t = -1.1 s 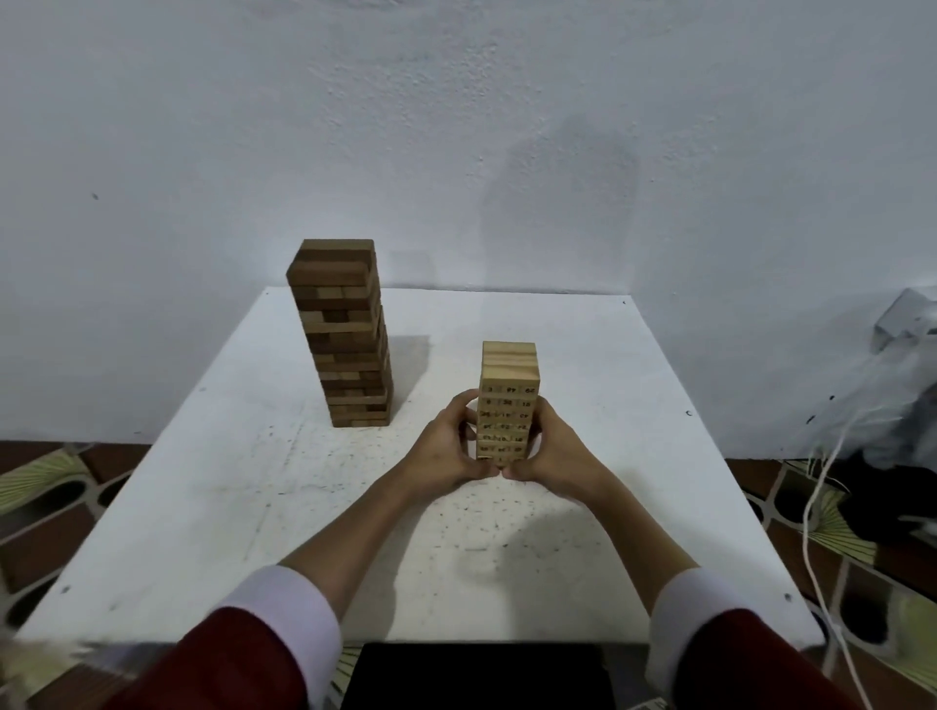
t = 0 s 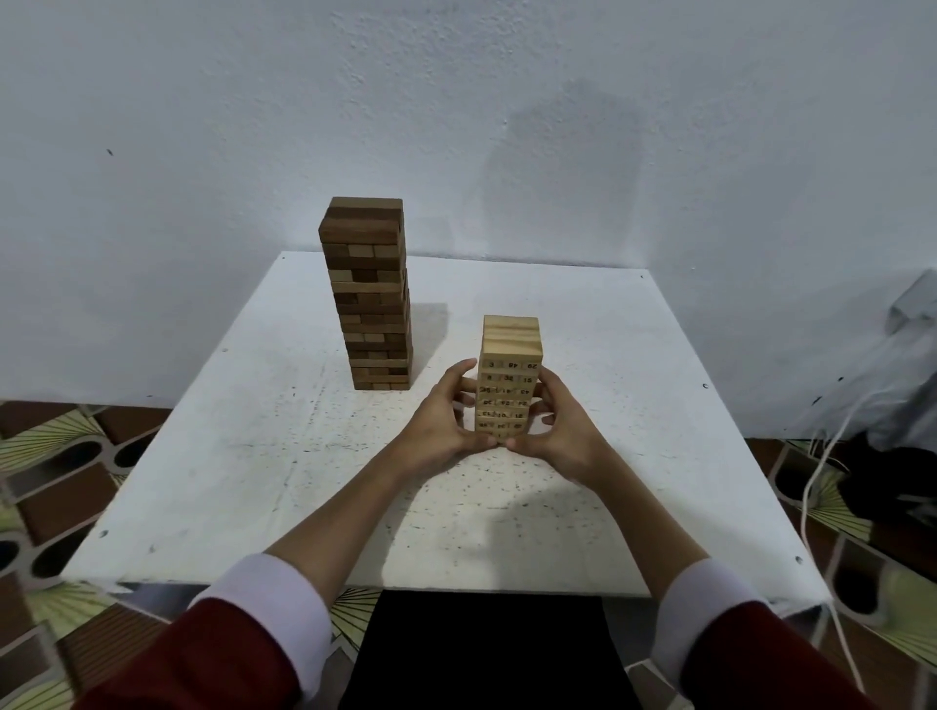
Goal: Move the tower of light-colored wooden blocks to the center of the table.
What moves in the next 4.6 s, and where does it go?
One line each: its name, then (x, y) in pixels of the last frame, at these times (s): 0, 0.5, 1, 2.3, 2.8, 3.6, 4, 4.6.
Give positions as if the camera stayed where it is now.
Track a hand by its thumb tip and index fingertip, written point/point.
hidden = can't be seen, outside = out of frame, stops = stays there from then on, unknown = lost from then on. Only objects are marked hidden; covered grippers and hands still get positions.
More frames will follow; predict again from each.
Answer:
left hand: (507, 443)/(484, 365) (490, 457)/(474, 371) (494, 443)/(482, 368) unknown

